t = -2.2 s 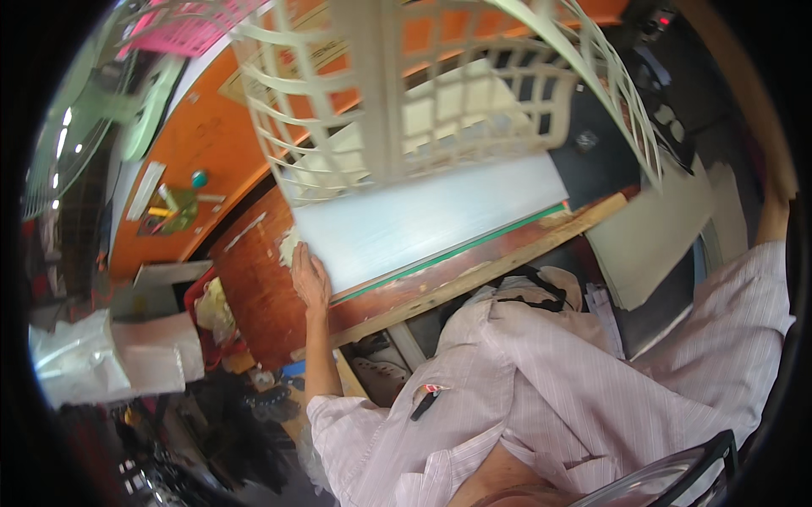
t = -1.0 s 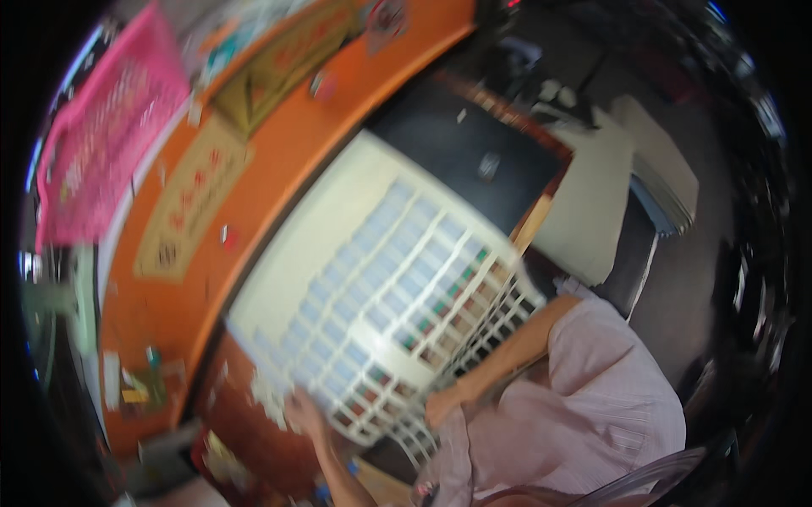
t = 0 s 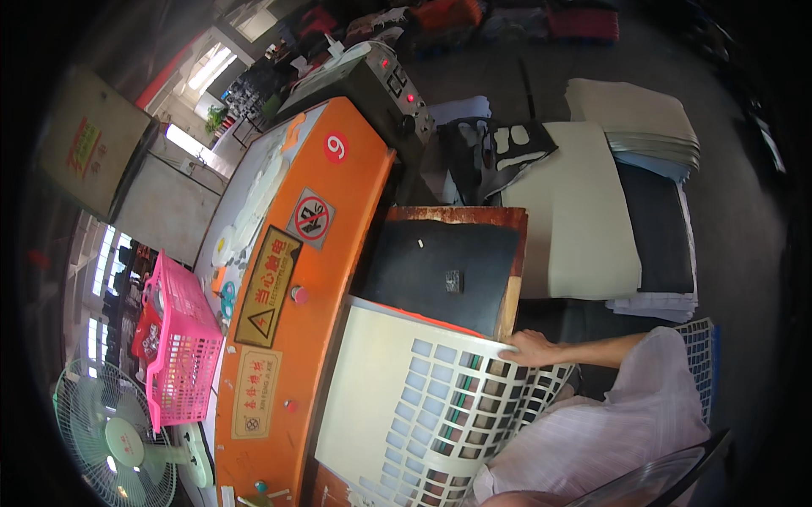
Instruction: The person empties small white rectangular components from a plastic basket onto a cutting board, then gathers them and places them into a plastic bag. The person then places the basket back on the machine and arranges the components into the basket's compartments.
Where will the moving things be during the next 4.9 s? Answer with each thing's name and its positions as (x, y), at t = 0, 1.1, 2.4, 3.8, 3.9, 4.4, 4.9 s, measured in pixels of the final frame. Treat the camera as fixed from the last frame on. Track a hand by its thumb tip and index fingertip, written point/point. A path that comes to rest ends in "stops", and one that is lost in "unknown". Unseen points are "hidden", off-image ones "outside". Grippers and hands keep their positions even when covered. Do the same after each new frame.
cream sheet with grid of cut-out holes: (425, 406) (409, 402) (406, 491) stops
left hand: (373, 473)/(385, 481) (406, 449)/(394, 444) (414, 376)/(389, 380) (514, 478)/(512, 478) (516, 475)/(514, 475) (540, 492)/(540, 488) (534, 504)/(535, 501)
right hand: (499, 355)/(507, 351) (499, 252)/(502, 250) (388, 79)/(386, 67) outside outside outside outside

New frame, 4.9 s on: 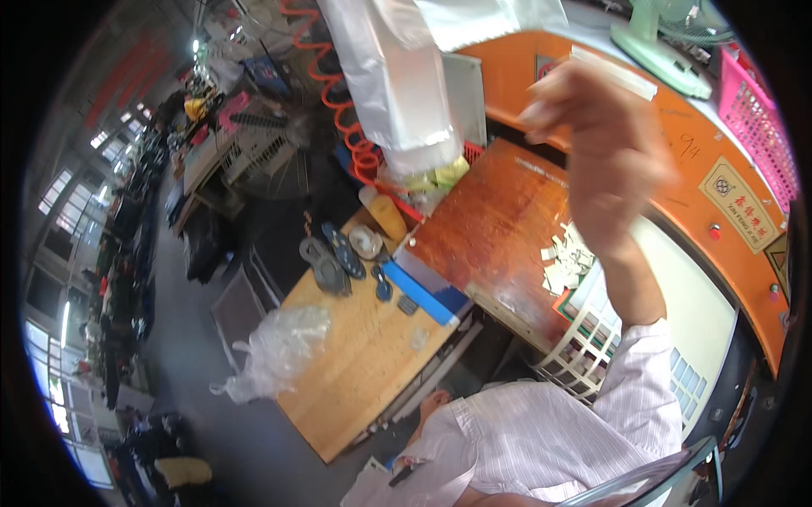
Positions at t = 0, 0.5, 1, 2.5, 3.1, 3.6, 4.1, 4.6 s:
empty clear plastic bag: hidden outside outside (360, 340) (373, 342) (375, 338) (382, 345) (370, 344)
black marker pen: (402, 475) (402, 475) (402, 475) (402, 475) (402, 475) (402, 475) (367, 496) (378, 412)
left hand: (444, 400)/(445, 399) (402, 377)/(407, 381) (415, 361)/(419, 359) (379, 361)/(375, 360) (376, 370)/(375, 367) (394, 377)/(381, 361) (420, 383)/(411, 362) (394, 375)/(392, 365)
right hand: (612, 164)/(549, 59) (515, 51)/(502, 24) (484, 31)/(507, 26) (393, 352)/(399, 348) (400, 367)/(398, 355) (410, 372)/(407, 362) (340, 475)/(334, 467) (346, 372)/(344, 375)

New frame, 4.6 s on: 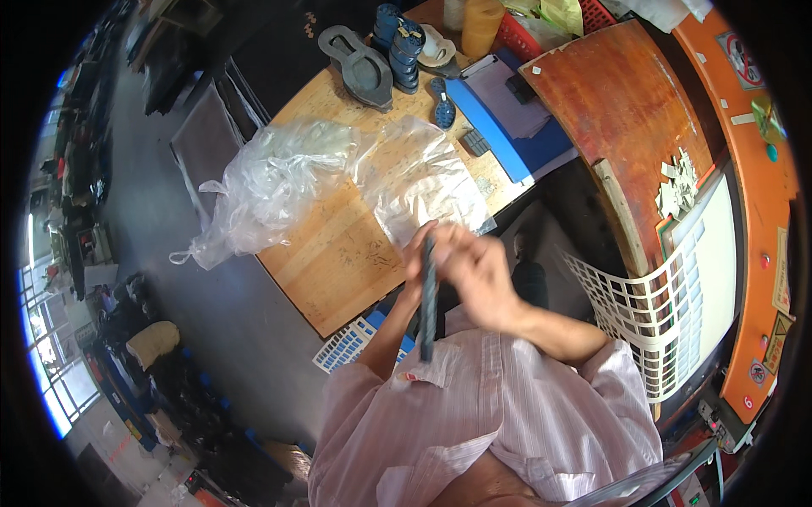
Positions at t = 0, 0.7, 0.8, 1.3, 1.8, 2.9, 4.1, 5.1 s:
black marker pen: (429, 298) (486, 259) (497, 260) (575, 215) (453, 185) (433, 191) (481, 231) (464, 274)
left hand: (442, 238)/(438, 221) (457, 288)/(451, 286) (463, 290)/(453, 287) (454, 310)/(451, 331) (412, 224)/(408, 215) (447, 228)/(441, 221) (443, 244)/(441, 232) (454, 280)/(454, 275)
right hand: (437, 262)/(426, 263) (478, 253)/(483, 261) (480, 252)/(485, 264) (568, 195)/(557, 211) (447, 181)/(448, 185) (423, 185)/(429, 185) (470, 228)/(471, 235) (471, 273)/(463, 259)

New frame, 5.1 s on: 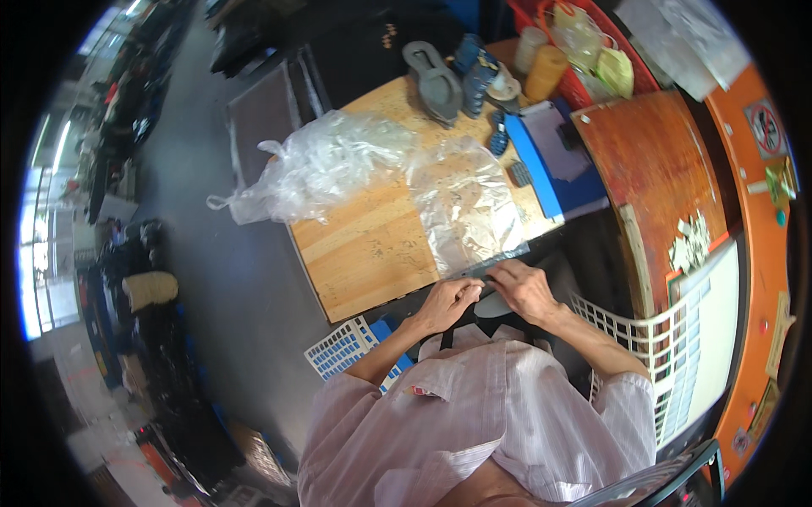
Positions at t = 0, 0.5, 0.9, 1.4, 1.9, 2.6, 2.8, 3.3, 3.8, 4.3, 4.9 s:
empty clear plastic bag: (466, 207) (466, 207) (466, 207) (477, 210) (479, 213) (481, 213) (475, 209) (459, 220) (474, 239) (442, 234) (464, 244)
black marker pen: (490, 280) (416, 414) (397, 389) stops
bunch of filled, knotted plastic bags: (324, 165) (324, 165) (324, 165) (324, 165) (337, 169) (347, 161) (340, 163) (328, 161) stops
left hand: (476, 291)/(476, 288) (457, 299)/(455, 296) (442, 293)/(442, 290) (283, 236)/(276, 246) (285, 197)/(293, 190) (284, 187)/(291, 175) (289, 201)/(289, 194) (443, 204)/(420, 184) (450, 196)/(458, 205) (435, 211)/(439, 212) (466, 249)/(466, 251)
right hand: (495, 283)/(491, 268) (427, 420)/(418, 405) (421, 327)/(415, 321) (468, 157)/(455, 138) (471, 157)/(466, 150) (470, 158)/(465, 150) (474, 157)/(472, 153) (466, 217)/(460, 201) (540, 239)/(537, 231) (471, 246)/(476, 245) (470, 253)/(481, 255)

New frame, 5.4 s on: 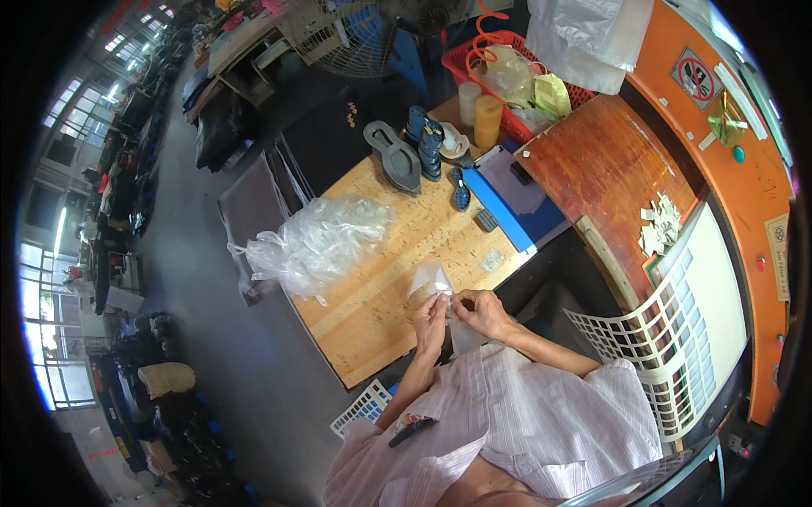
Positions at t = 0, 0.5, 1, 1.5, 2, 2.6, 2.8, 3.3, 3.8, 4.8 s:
empty clear plastic bag: (440, 298) (444, 303) (449, 304) (449, 286) (434, 290) (449, 304) (451, 312) (452, 303) (401, 244) (445, 301)
left hand: (444, 294)/(449, 297) (440, 300)/(446, 301) (437, 302)/(441, 303) (426, 307)/(430, 306) (445, 307)/(443, 312) (395, 334)/(393, 335) (410, 324)/(389, 306) (400, 312)/(396, 305) (376, 307)/(365, 291) (378, 293)/(389, 286)
right hand: (455, 306)/(456, 306) (453, 294)/(453, 298) (452, 299)/(450, 301) (455, 292)/(455, 292) (442, 301)/(440, 305) (489, 250)/(484, 255) (462, 271)/(462, 279) (505, 284)/(501, 272) (502, 270)/(493, 250) (506, 271)/(498, 281)

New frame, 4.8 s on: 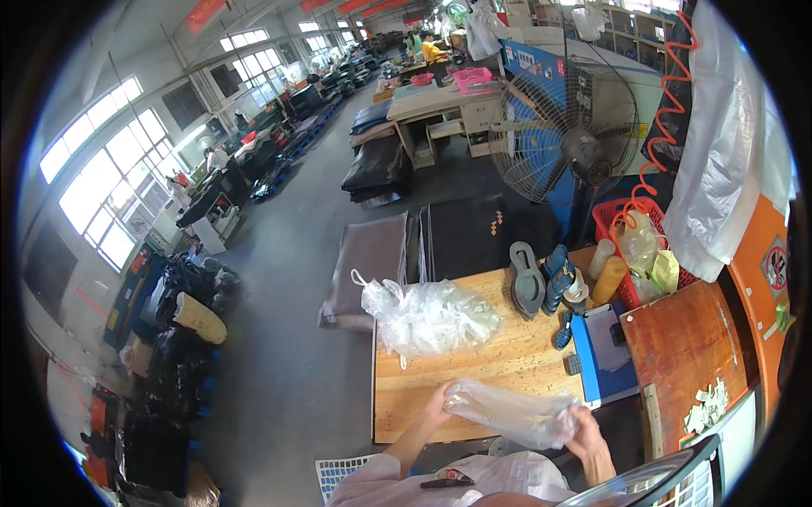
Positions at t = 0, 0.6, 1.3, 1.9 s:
left hand: (454, 382)/(467, 381) (444, 400)/(452, 398) (455, 394)/(466, 396) (465, 398)/(470, 398)
right hand: (575, 406)/(565, 412) (558, 420)/(562, 418) (577, 392)/(568, 397) (515, 413)/(520, 410)

